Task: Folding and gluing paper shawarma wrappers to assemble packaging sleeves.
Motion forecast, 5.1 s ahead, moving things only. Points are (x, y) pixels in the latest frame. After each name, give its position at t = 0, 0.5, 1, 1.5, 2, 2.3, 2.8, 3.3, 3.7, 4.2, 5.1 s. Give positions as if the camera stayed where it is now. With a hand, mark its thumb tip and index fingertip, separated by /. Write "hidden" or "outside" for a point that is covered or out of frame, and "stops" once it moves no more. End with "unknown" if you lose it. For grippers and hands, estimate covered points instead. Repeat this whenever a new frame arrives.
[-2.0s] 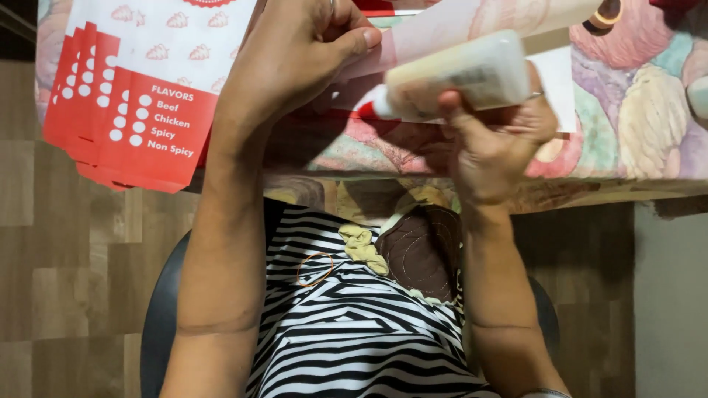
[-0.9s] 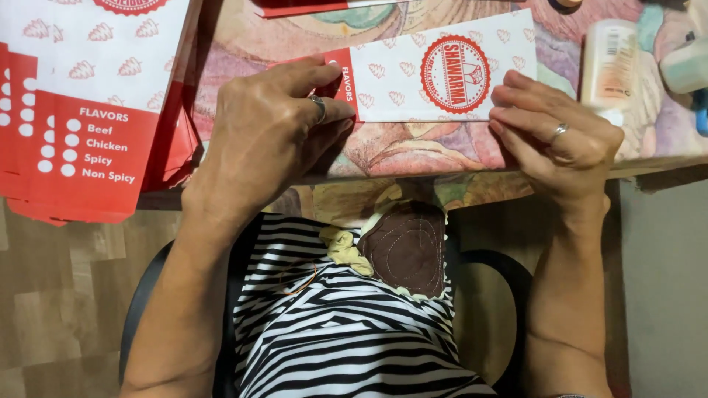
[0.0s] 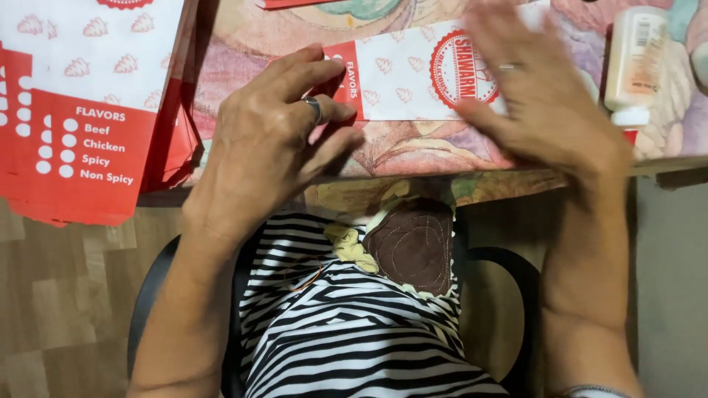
glue bottle with red nozzle: (636, 69) (636, 69) (636, 69) (636, 69) (636, 69) (636, 69) (636, 69) (636, 69) (636, 69) (636, 69) (610, 76)
red and white shawarma wrapper: (420, 75) (435, 83) (411, 80) (413, 82) (406, 81) (409, 82) (409, 80) (425, 115) hidden hidden hidden
red and white shawarma wrapper: (108, 69) (108, 69) (108, 69) (108, 69) (108, 69) (108, 69) (108, 69) (108, 69) (168, 54) (413, 71) (430, 62)
stack of folded shawarma sleeves: (304, 3) (304, 3) (304, 3) (304, 3) hidden hidden hidden outside outside outside outside
left hand: (363, 129)/(345, 113) (419, 122)/(420, 96) (280, 126)/(285, 62) (354, 122)/(345, 109) (332, 114)/(331, 117) (318, 118)/(319, 119) (400, 125)/(330, 39) (396, 170)/(419, 87) (130, 20)/outside (245, 78)/(243, 55) (342, 53)/(311, 71)
right hand: (459, 107)/(467, 18) (478, 114)/(504, 18) (479, 113)/(501, 19) (483, 115)/(501, 18) (485, 116)/(500, 18) (485, 116)/(500, 17) (485, 116)/(514, 10) (533, 36)/(535, 7) outside (551, 82)/(566, 46) (596, 90)/(640, 70)

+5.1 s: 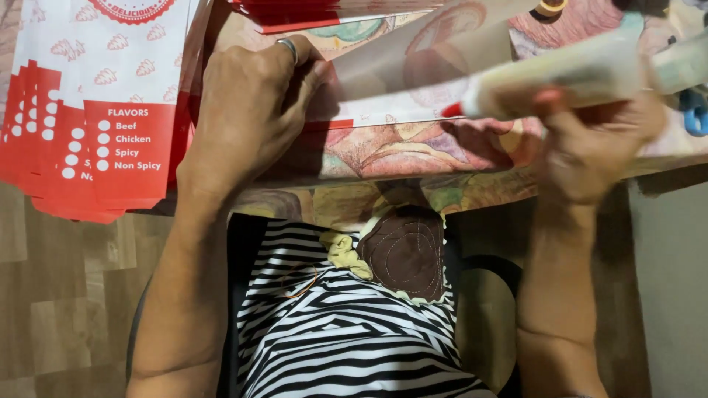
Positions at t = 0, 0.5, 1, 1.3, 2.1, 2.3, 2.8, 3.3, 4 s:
glue bottle with red nozzle: (553, 77) (625, 85) (516, 79) (395, 81) (603, 66) (584, 73) stops
red and white shawarma wrapper: (404, 72) (398, 72) (393, 68) (379, 50) (397, 83) (393, 82) (389, 81) (388, 83) (396, 82)
left hand: (324, 64)/(298, 79) (321, 57)/(309, 72) (318, 50)/(285, 74) (314, 43)/(286, 61) (344, 123)/(337, 108) (339, 117)/(315, 130) (344, 119)/(344, 112) (343, 117)/(338, 108) (360, 109)/(339, 109)
right hand: (544, 90)/(581, 73) (632, 86)/(671, 54) (521, 85)/(546, 69) (395, 89)/(431, 83) (628, 42)/(642, 39) (604, 52)/(620, 32) (476, 107)/(481, 101) (472, 107)/(479, 110) (440, 112)/(451, 22)

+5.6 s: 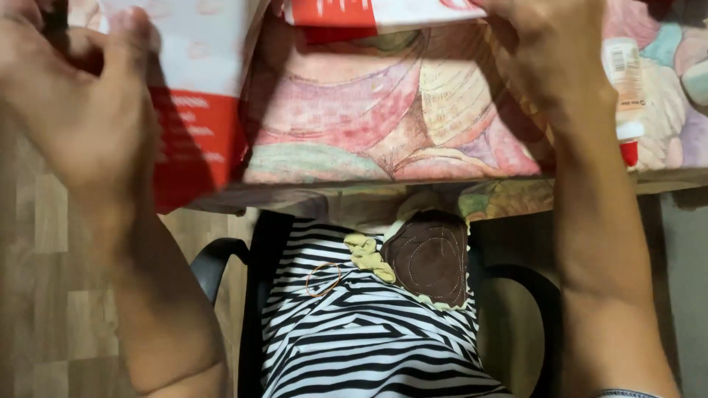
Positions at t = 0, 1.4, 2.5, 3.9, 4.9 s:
glue bottle with red nozzle: (625, 88) (570, 94) (616, 100) (631, 81) (622, 88)
red and white shawarma wrapper: (188, 61) (424, 92) (425, 91) (427, 103) (424, 102)
left hand: (131, 7)/outside (355, 82)/(341, 86) (357, 80)/(343, 87) (381, 140)/(369, 138) (380, 151)/(373, 134)

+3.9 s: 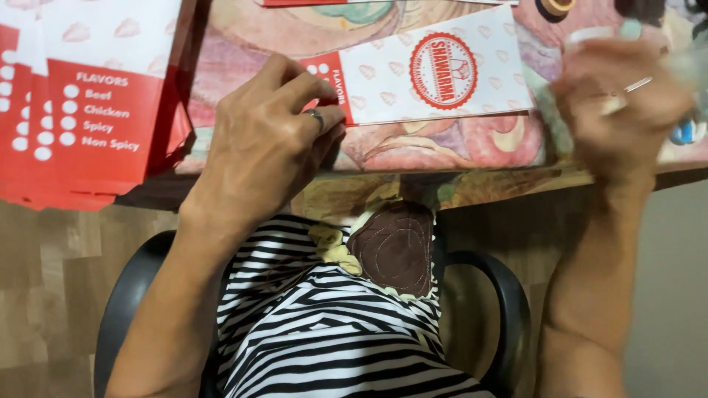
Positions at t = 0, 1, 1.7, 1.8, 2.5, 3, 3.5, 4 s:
red and white shawarma wrapper: (396, 80) (391, 77) (386, 79) (390, 79) (389, 82) (388, 82) (388, 80) (383, 92)
left hand: (346, 118)/(333, 115) (344, 131)/(337, 110) (374, 135)/(337, 139) (412, 109)/(385, 105) (302, 111)/(276, 55) (299, 116)/(275, 59) (284, 122)/(292, 40) (362, 168)/(350, 133)
right hand: (574, 69)/(570, 67) (491, 93)/(497, 97) (437, 116)/(433, 27) (437, 116)/(434, 28) (460, 84)/(467, 10) (422, 107)/(440, 10) (460, 140)/(496, 50) (506, 42)/outside

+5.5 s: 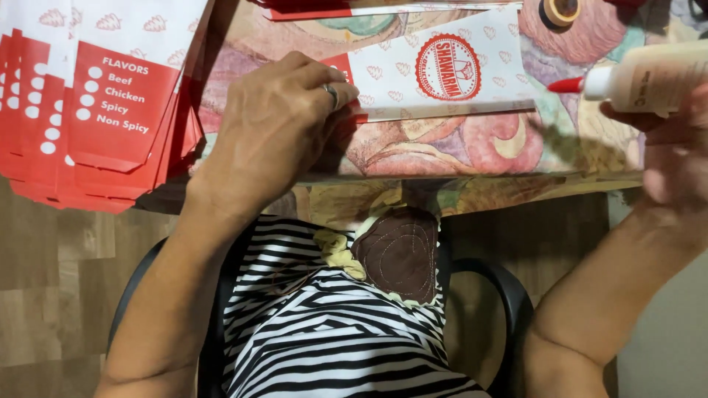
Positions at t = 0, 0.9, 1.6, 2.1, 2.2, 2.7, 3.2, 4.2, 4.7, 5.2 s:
glue bottle with red nozzle: (658, 80) (638, 89) (468, 90) (391, 67) (506, 53) (579, 62) (579, 62) (579, 62) (579, 62) hidden
red and white shawarma wrapper: (398, 75) (407, 68) (395, 56) (363, 42) (376, 80) (399, 75) (398, 73) (399, 77) (401, 77) (422, 149)
left hand: (345, 102)/(335, 103) (327, 62)/(316, 66) (322, 45)/(304, 64) (329, 54)/(325, 65) (341, 79)/(332, 82) (356, 115)/(346, 109) (355, 105)/(344, 108) (423, 99)/(426, 69) (297, 112)/(277, 44) (340, 159)/(366, 134)
right hand: (704, 92)/(668, 71) (639, 83)/(671, 58) (480, 98)/(506, 63) (428, 79)/(453, 46) (545, 66)/(575, 25) (593, 53)/(602, 37) (486, 104)/(494, 98) (465, 111)/(477, 27) (463, 112)/(478, 21) unknown

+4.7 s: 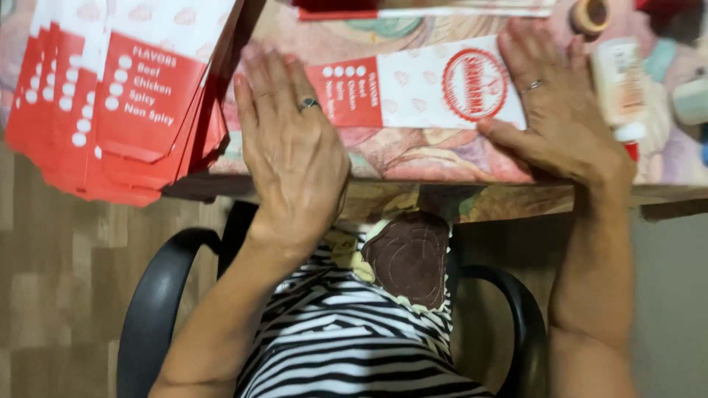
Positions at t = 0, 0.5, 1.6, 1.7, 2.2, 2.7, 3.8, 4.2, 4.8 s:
glue bottle with red nozzle: (621, 88) hidden (645, 85) (699, 83) (573, 110) (668, 127) (389, 105) (645, 76) (616, 87)
red and white shawarma wrapper: (420, 86) (439, 160) hidden hidden hidden hidden hidden hidden hidden
red and white shawarma wrapper: (166, 22) (166, 22) (419, 91) (422, 91) (428, 86) (430, 83) (443, 48) (418, 94) (416, 88)
left hand: (315, 118)/(299, 50) (356, 166)/(384, 143) (369, 126)/(363, 129) (363, 122)/(362, 124) (363, 68)/(354, 70) (368, 69)/(349, 72) (367, 53)/(353, 69) (372, 119)/(353, 129) (374, 114)/(360, 128)

